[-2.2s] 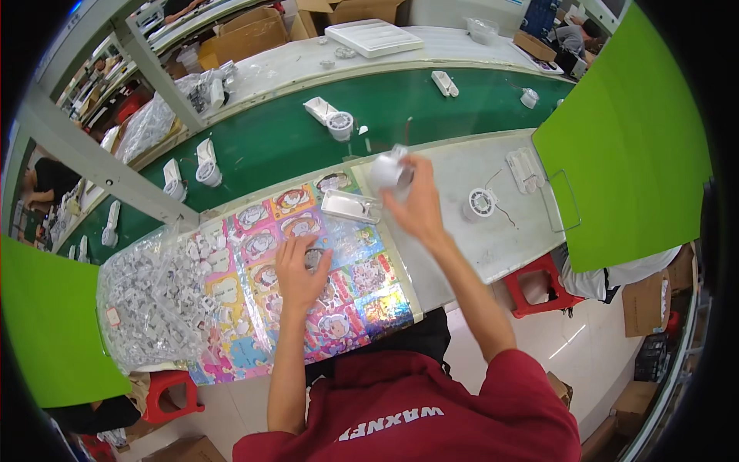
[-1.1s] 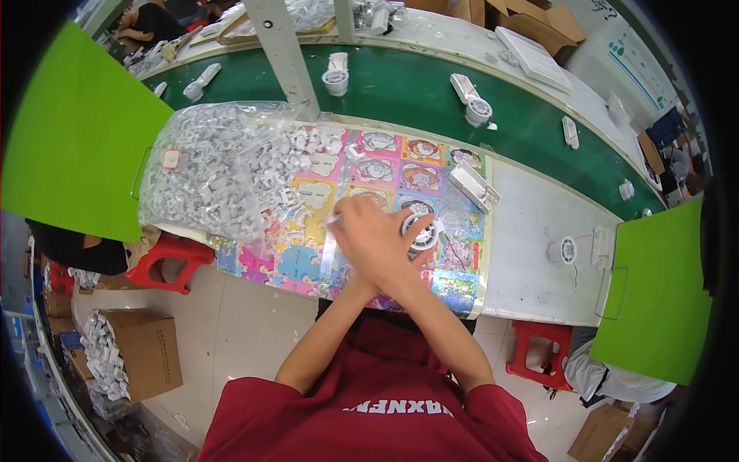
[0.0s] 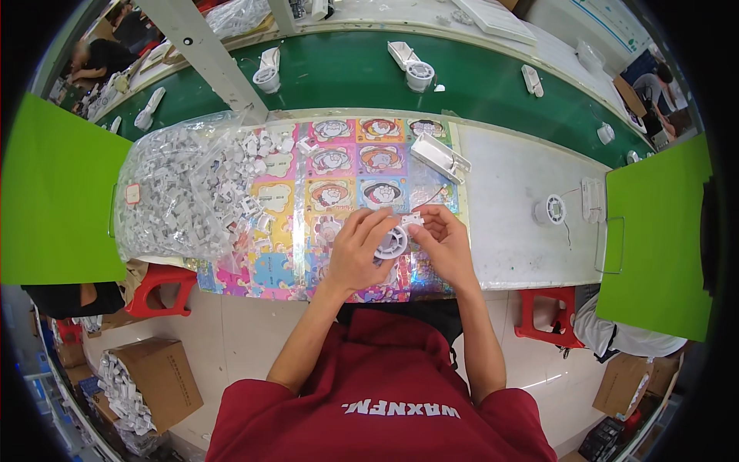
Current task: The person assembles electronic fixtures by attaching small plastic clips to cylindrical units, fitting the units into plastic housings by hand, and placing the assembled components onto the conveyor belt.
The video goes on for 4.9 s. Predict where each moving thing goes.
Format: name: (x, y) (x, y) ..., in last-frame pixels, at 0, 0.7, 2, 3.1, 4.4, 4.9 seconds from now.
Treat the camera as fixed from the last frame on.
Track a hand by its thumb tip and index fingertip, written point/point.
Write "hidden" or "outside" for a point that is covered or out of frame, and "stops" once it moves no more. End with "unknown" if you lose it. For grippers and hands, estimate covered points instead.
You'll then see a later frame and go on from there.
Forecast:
white cylindrical unit with wires: (390, 241) (385, 245) (480, 242) (445, 121) stops
white oblong plastic housing: (440, 158) (440, 158) (456, 167) (397, 132) (404, 127) (408, 128)
small white plastic clip: (412, 219) (403, 238) (485, 222) (413, 134) (416, 124) (417, 125)
left hand: (395, 248)/(394, 219) (390, 244)/(391, 233) (440, 171)/(470, 139) (397, 152)/(400, 122) (405, 136)/(411, 122) (414, 137)/(416, 121)
right hand: (409, 228)/(412, 211) (400, 253)/(401, 226) (464, 245)/(487, 224) (435, 150)/(423, 126) (443, 152)/(423, 126) (444, 153)/(424, 127)

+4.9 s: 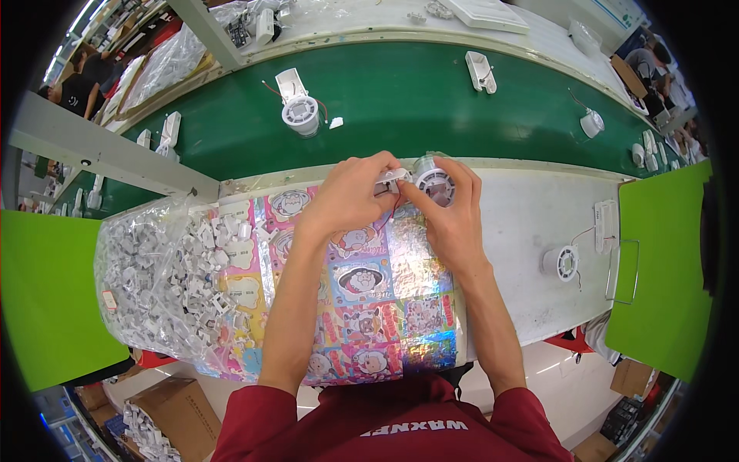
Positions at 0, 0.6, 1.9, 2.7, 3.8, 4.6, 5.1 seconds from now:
white cylindrical unit with wires: (433, 185) (436, 179) (381, 124) stops
white cylindrical unit with wires: (561, 262) (561, 262) (561, 262) (561, 262) (518, 274) (466, 305) (464, 289)
white oblong plastic housing: (385, 182) (387, 180) (369, 88) stops
white oblong plastic housing: (480, 72) (480, 72) (480, 72) (479, 200) (401, 282) (409, 282) (410, 264)
left hand: (394, 194)/(394, 170) (398, 194)/(400, 173) (406, 172)/(407, 170) (449, 207)/(464, 166) (383, 311)/(391, 277) (397, 337)/(420, 301) (429, 328)/(433, 296)
right hand: (433, 207)/(404, 183) (436, 200)/(411, 177) (454, 105)/(468, 89) (485, 227)/(493, 219) (506, 295)/(514, 278) (459, 341)/(445, 331) (471, 337)/(447, 326)

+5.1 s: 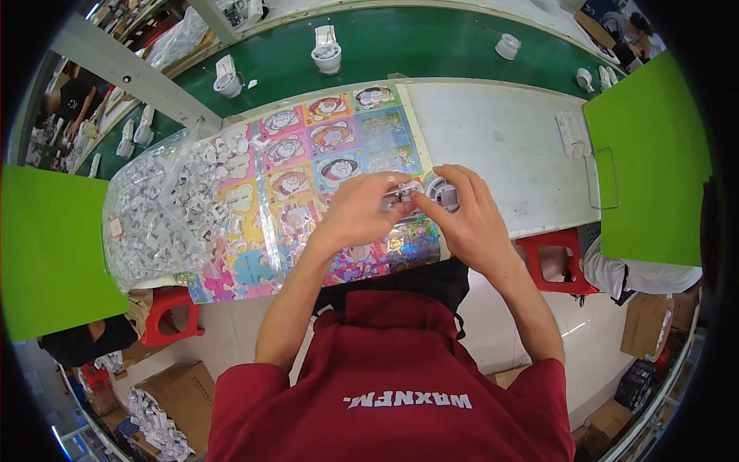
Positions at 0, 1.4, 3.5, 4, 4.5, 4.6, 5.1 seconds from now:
white cylindrical unit with wires: (442, 193) (385, 63) stops
white oblong plastic housing: (396, 198) (373, 39) stops
left hand: (407, 208)/(406, 180) (442, 243)/(441, 208) unknown
right hand: (448, 214)/(419, 194) (438, 129)/(446, 114) (458, 121)/(459, 114) (456, 121)/(458, 114) (452, 122)/(453, 114) (451, 122)/(452, 116) (443, 120)/(451, 108)

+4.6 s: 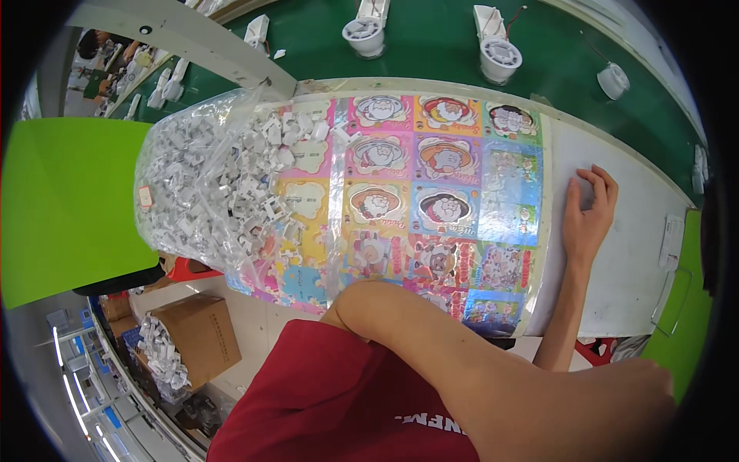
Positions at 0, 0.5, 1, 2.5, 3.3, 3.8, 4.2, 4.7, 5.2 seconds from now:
white cylindrical unit with wires: (613, 80) (613, 80) (613, 80) (613, 80) (613, 80) (613, 80) (613, 80) (557, 62) (543, 96)
right hand: (579, 181)/(582, 172) (577, 182)/(588, 169) (569, 185)/(575, 177) (572, 183)/(576, 176) (579, 185)/(582, 177) (417, 171)/(406, 138) (376, 140)/(364, 110) (550, 54)/(582, 47) (544, 96)/(551, 71)

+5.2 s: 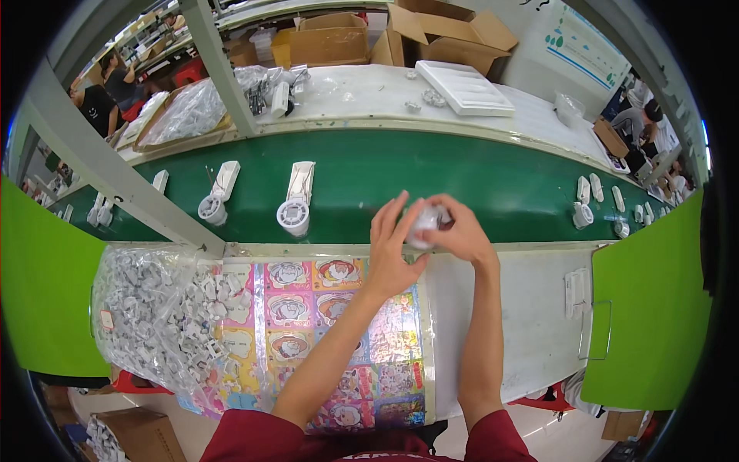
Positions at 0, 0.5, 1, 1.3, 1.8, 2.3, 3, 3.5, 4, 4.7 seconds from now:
white cylindrical unit with wires: (426, 224) (382, 226) (383, 218) (388, 224) (379, 224) (397, 238) (395, 262) (388, 266) (390, 265) (345, 237)
white oblong plastic housing: (572, 293) (572, 293) (572, 293) (572, 293) (572, 293) (572, 293) (572, 293) (572, 293) (574, 279) (372, 273)
small white plastic clip: hidden (466, 232) (450, 256) (445, 260) (437, 264) (424, 248) (418, 243) (415, 246) (416, 243) (367, 197)
left hand: (424, 247)/(419, 201) (374, 208)/(377, 200) (366, 205)/(387, 200) (398, 219)/(388, 204) (392, 217)/(383, 210) (412, 234)/(402, 217) (412, 249)/(412, 244) (402, 244)/(404, 246) (401, 240)/(404, 245) (351, 202)/(359, 199)
right hand: (418, 234)/(427, 206) (460, 231)/(458, 217) (434, 247)/(433, 235) (435, 243)/(434, 233) (434, 276)/(441, 254) (419, 261)/(425, 230) (422, 254)/(423, 234) (414, 258)/(413, 240) (568, 286)/(580, 280) (382, 288)/(377, 262)

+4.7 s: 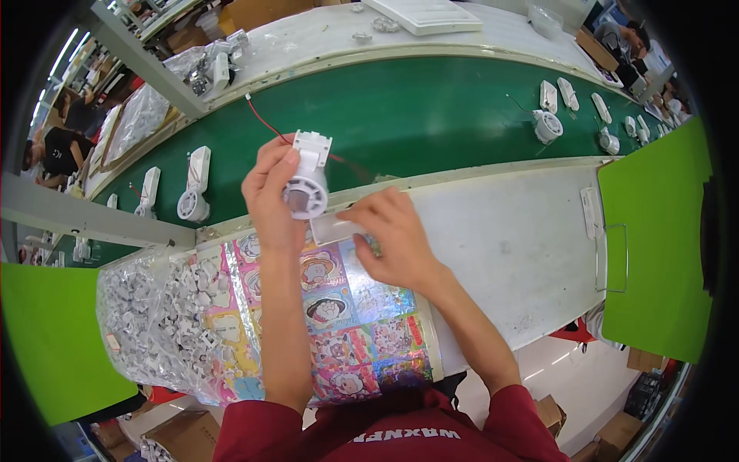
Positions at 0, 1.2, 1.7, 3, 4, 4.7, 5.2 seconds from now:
white cylindrical unit with wires: (305, 194) (406, 184) (408, 183) (403, 112) stops
white cylindrical unit with wires: (547, 127) (547, 127) (547, 127) (547, 127) (278, 194) (333, 187) (334, 190)
white oblong plastic housing: (336, 228) (357, 203) (362, 204) (381, 86) stops
small white plastic clip: (312, 146) (372, 198) (374, 200) hidden hidden hidden hidden
left hand: (294, 156)/(304, 150) (360, 225)/(355, 190) (365, 228)/(358, 185) (392, 194)/(392, 190) (346, 142)/(346, 139) (385, 155)/(360, 143) (393, 170)/(370, 154)
right hand: (359, 241)/(344, 214) (405, 206)/(373, 178) (411, 206)/(372, 178) (462, 163)/(477, 134) (344, 197)/(324, 153) (274, 304)/(265, 299) (456, 149)/(451, 125)

